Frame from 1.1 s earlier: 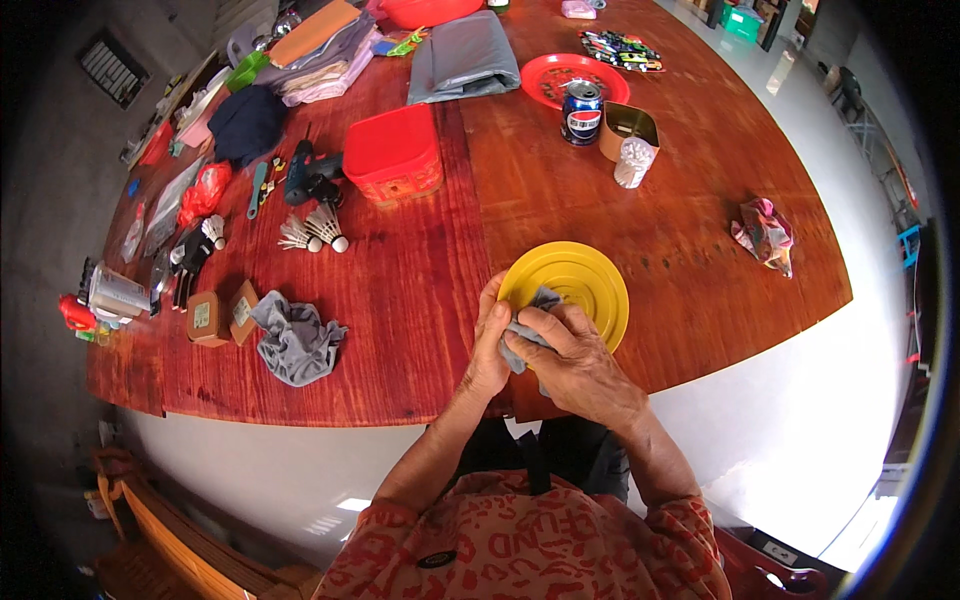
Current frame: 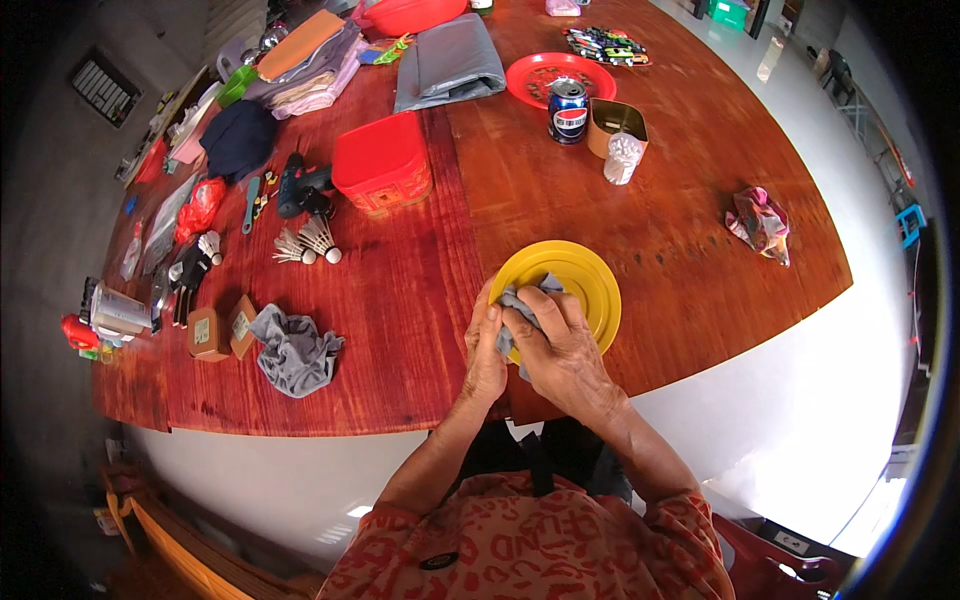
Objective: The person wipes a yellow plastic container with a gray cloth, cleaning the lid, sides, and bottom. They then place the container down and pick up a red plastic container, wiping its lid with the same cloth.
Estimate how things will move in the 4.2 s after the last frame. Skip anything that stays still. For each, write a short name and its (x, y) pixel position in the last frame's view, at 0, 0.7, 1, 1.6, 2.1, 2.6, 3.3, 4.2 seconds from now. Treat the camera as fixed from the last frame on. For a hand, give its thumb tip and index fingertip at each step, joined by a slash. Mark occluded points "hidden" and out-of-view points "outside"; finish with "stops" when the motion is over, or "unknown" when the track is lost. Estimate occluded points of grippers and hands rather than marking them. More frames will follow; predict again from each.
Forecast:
round yellow container: (555, 300) (552, 304) (551, 302) (549, 301) (541, 227) (511, 151) (506, 131) (506, 131)
small gray wiping cloth: (525, 310) (586, 300) (525, 341) (604, 328) (588, 293) (556, 200) (552, 191) (462, 210)
left hand: (491, 304)/(503, 278) (504, 304)/(498, 277) (499, 306)/(496, 279) (490, 298)/(493, 283) (488, 226)/(483, 234) (461, 151)/(463, 164) (476, 154)/(460, 165) (364, 200)/(353, 200)
right hand: (521, 342)/(512, 311) (580, 323)/(593, 281) (526, 379)/(512, 345) (609, 314)/(605, 283) (589, 268)/(588, 240) (555, 175)/(550, 161) (551, 180)/(547, 167) (456, 204)/(437, 177)

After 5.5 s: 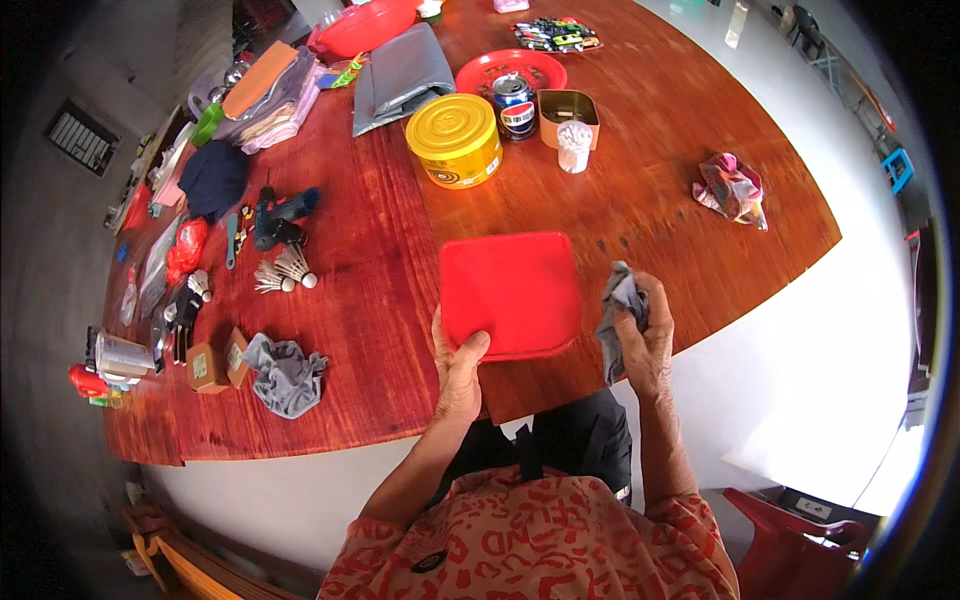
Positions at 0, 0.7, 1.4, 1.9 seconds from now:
small gray wiping cloth: (619, 312) (562, 270) (569, 301) (562, 280)
right hand: (613, 317)/(617, 281) (567, 284)/(556, 266) (574, 319)/(562, 299) (570, 300)/(558, 280)

